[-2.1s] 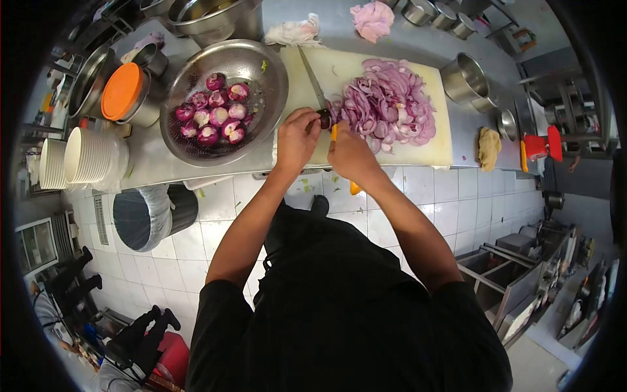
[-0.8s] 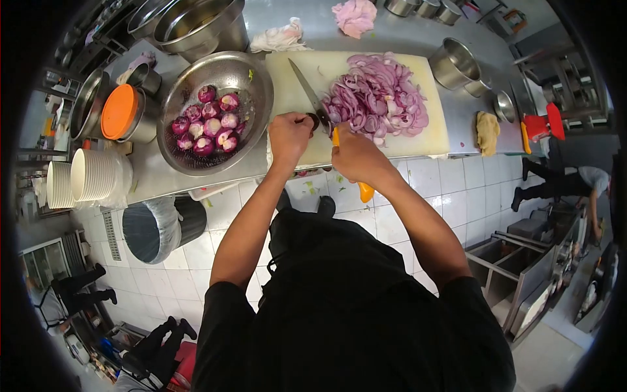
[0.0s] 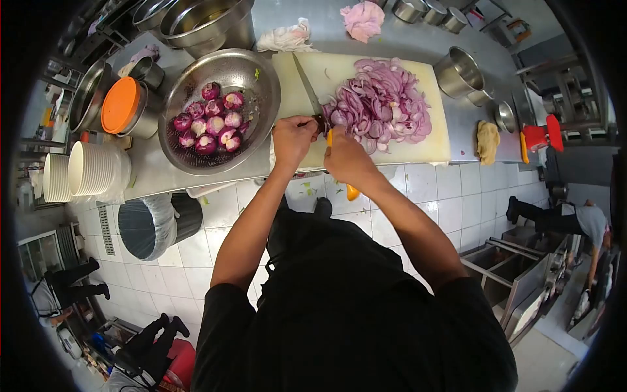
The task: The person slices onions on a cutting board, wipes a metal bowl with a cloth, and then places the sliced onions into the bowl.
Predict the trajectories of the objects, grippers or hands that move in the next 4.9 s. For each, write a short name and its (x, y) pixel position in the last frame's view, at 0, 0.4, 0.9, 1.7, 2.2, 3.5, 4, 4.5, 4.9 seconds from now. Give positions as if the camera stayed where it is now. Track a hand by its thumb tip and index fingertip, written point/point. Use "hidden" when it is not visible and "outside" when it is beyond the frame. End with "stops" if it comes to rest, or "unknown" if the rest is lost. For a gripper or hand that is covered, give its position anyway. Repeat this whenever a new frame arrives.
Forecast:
orange-handled knife: (325, 122) (331, 126) (331, 128) (331, 132) (326, 130) (339, 124) (330, 129) (340, 123) (330, 132)
peeled red onion: (234, 101) (234, 101) (234, 101) (234, 101) (234, 101) (230, 101) (259, 85) (315, 121) (313, 121)
left hand: (314, 121)/(314, 123) (313, 123)/(316, 124) (314, 123)/(315, 125) (314, 122)/(316, 124) (313, 122)/(315, 123) (230, 123)/(227, 103) (254, 100)/(255, 78) (310, 130)/(316, 115) (311, 125)/(307, 114)

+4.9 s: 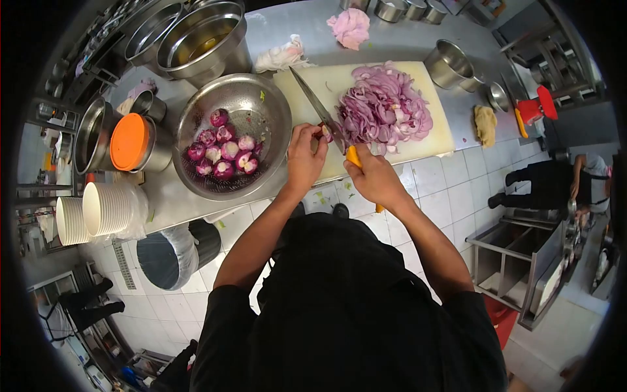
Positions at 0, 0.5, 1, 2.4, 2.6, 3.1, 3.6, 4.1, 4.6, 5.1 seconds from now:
orange-handled knife: (344, 143) (333, 135) (350, 118) (346, 139) (336, 128) (341, 131) (333, 133) (344, 127) (338, 134) (336, 131)
peeled red onion: (324, 134) (325, 132) (336, 123) (327, 138) stops
left hand: (324, 139)/(319, 129) (326, 142)/(319, 131) (319, 132)/(319, 114) (328, 141)/(325, 131) (327, 141)/(325, 132) (324, 139)/(324, 132) (324, 138)/(324, 131) (325, 139)/(325, 135) stops
right hand: (349, 164)/(358, 152) (339, 153)/(347, 144) (354, 140)/(359, 136) (351, 158)/(360, 153) (341, 149)/(349, 144) (345, 153)/(352, 145) (340, 155)/(346, 147) (351, 148)/(357, 141) (345, 152)/(351, 142) (344, 156)/(350, 146)

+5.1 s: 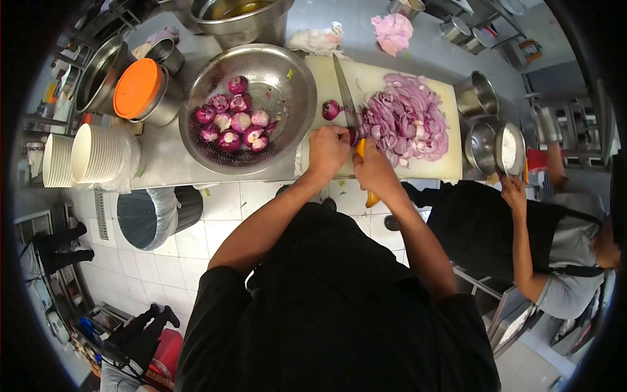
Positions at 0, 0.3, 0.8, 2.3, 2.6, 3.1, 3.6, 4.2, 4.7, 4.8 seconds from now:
red onion half: (331, 110) (331, 110) (331, 110) (341, 122) (342, 123) (341, 124) (344, 123) (342, 124) (341, 131) (341, 132)
left hand: (345, 135)/(346, 134) (345, 134)/(346, 133) (345, 135)/(347, 136) (339, 127)/(339, 116) (340, 123)/(340, 113) (337, 124)/(338, 115) (338, 124)/(339, 116) (335, 124)/(337, 116) (341, 136)/(340, 130) (341, 136)/(338, 135)
right hand: (358, 158)/(366, 149) (356, 161)/(364, 152) (361, 166)/(368, 161) (364, 159)/(372, 157) (359, 145)/(367, 142) (358, 151)/(366, 147) (355, 154)/(363, 147) (352, 148)/(359, 142) (363, 149)/(369, 142) (361, 154)/(369, 148)

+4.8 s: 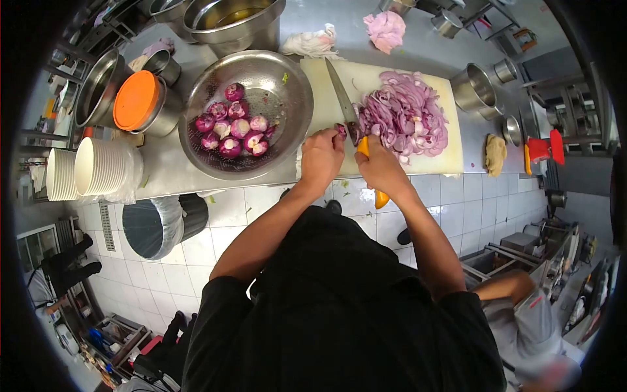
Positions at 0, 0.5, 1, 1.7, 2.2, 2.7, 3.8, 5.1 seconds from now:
orange-handled knife: (357, 132) (352, 133) (353, 129) (353, 130) (349, 128) (358, 146) (386, 117) (379, 130)
left hand: (339, 137)/(337, 136) (342, 131)/(339, 128) (343, 131)/(341, 128) (341, 132)/(340, 129) (341, 132)/(338, 128) (341, 132)/(340, 128) (388, 126)/(388, 116) (406, 104)/(405, 97)
right hand: (361, 154)/(368, 147) (355, 156)/(363, 150) (358, 151)/(364, 143) (358, 151)/(365, 144) (351, 153)/(358, 147) (364, 168)/(369, 163) (401, 157)/(412, 146) (374, 170)/(393, 161)

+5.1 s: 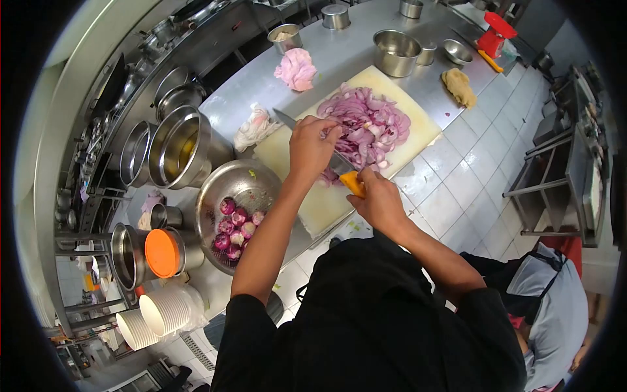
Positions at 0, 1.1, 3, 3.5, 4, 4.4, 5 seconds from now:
orange-handled knife: (338, 165) (287, 173) stops
deep metal bowl: (397, 53) (395, 52) (434, 73) (451, 73) (468, 74) (480, 76) (456, 85)
gray cloth: hidden hidden hidden hidden hidden (483, 81) (491, 98)
left hand: (338, 130)/(333, 126) (341, 181)/(334, 173) (438, 90)/(434, 90) unknown
right hand: (354, 198)/(362, 181) (406, 63)/(403, 54) unknown

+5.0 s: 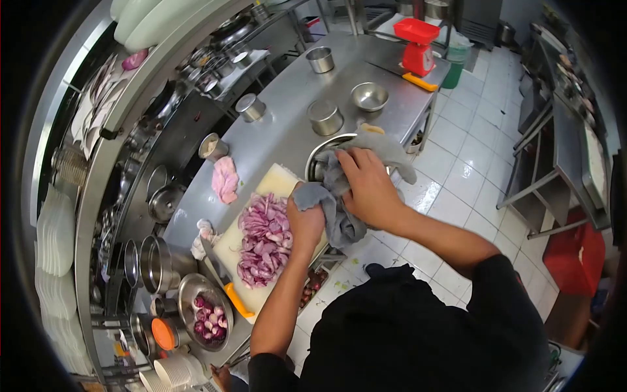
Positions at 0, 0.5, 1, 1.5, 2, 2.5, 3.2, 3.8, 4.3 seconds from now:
pile of sliced red onions: (265, 239) (265, 239) (265, 239) (265, 239) (265, 239) (265, 239) (259, 246) (259, 249) (253, 258)
deep metal bowl: (338, 167) (348, 179) (348, 178) (340, 185) (333, 214) (356, 257) (337, 267) (329, 275) (329, 278)
gray cloth: (353, 186) (372, 187) (352, 180) (352, 202) outside hidden hidden hidden hidden
left hand: (320, 195)/(322, 191) (339, 201)/(327, 191) (321, 200)/(318, 194) (319, 198)/(316, 194) (311, 236)/(303, 239) (340, 276)/(334, 278) (342, 283)/(336, 287) (337, 289)/(331, 292) (335, 294)/(330, 293)
right hand: (353, 189)/(345, 153) (339, 191)/(334, 171) (345, 184)/(344, 172) (342, 200)/(334, 191) outside outside (276, 234)/(267, 214) (317, 269)/(306, 257) (253, 235)/(247, 212)

